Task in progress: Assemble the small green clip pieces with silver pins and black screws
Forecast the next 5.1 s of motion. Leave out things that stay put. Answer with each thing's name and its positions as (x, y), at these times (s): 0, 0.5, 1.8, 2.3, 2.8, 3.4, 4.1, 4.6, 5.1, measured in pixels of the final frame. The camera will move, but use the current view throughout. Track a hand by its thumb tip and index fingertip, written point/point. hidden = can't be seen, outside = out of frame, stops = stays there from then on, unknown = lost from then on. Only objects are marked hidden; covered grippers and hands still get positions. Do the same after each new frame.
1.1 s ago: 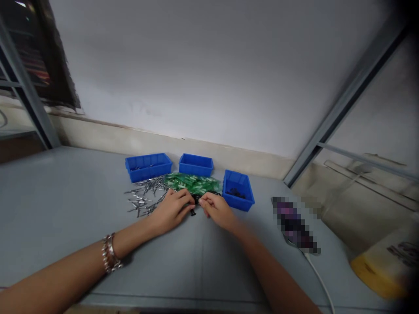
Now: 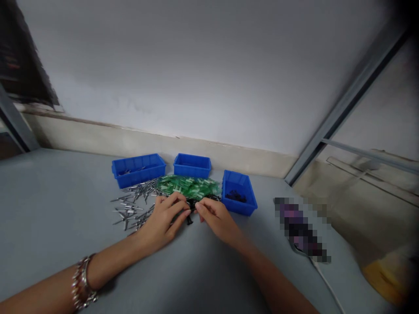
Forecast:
small black screw: (194, 207) (202, 202) (195, 212) (192, 207) (192, 208) stops
left hand: (188, 211)/(190, 214) (188, 211)/(191, 208) (192, 216)/(193, 218) (185, 206)/(191, 205) (189, 210)/(187, 213) (188, 214)/(190, 217) (189, 219)/(193, 220) (188, 212)/(191, 210) (188, 210)/(191, 212)
right hand: (196, 204)/(200, 217) (206, 200)/(206, 204) (200, 211)/(195, 220) (197, 207)/(195, 219) (198, 208)/(197, 216) (196, 208)/(201, 224) (196, 210)/(204, 224) (195, 212)/(199, 220) (195, 212)/(199, 216)

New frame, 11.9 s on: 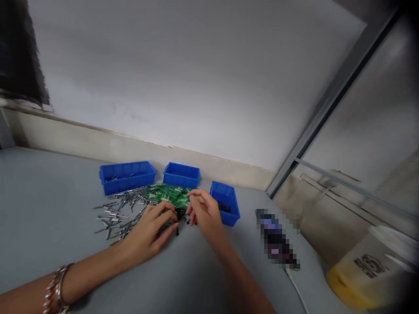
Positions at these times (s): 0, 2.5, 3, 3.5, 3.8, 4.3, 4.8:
left hand: (175, 224)/(178, 225) (178, 227)/(179, 227) (175, 221)/(178, 220) (175, 219)/(178, 217) stops

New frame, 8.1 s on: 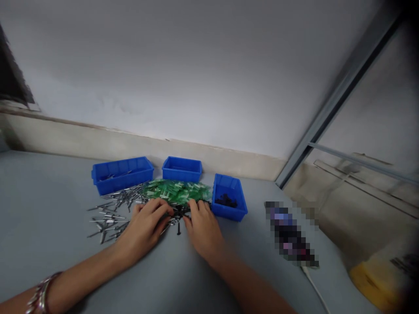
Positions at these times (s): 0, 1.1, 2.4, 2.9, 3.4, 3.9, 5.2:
left hand: (168, 215)/(173, 216) (165, 217)/(173, 221) (174, 221)/(180, 218) (175, 221)/(176, 223) (173, 216)/(175, 219) (169, 212)/(173, 214) (174, 217)/(174, 226)
right hand: (187, 217)/(186, 209) (194, 219)/(187, 217) (182, 225)/(176, 221) (180, 229)/(172, 225) (176, 225)/(174, 212) (178, 212)/(176, 225) (178, 216)/(179, 212)

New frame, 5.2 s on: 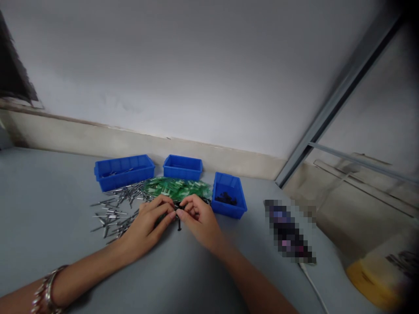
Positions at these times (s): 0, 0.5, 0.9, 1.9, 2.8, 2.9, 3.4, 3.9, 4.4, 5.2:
left hand: (175, 213)/(175, 222) (175, 216)/(177, 218) (174, 214)/(177, 220) (174, 219)/(178, 222) (174, 217)/(177, 217) (174, 216)/(177, 216) (172, 214)/(176, 217) (171, 212)/(175, 216) (170, 209)/(175, 213) (173, 211)/(174, 220)
right hand: (179, 212)/(180, 208) (181, 208)/(183, 221) (181, 211)/(180, 218) (181, 213)/(182, 220) (181, 212)/(182, 220) (181, 212)/(181, 219) (179, 213)/(179, 218) (180, 212)/(182, 225) (181, 211)/(181, 220) (180, 210)/(179, 218)

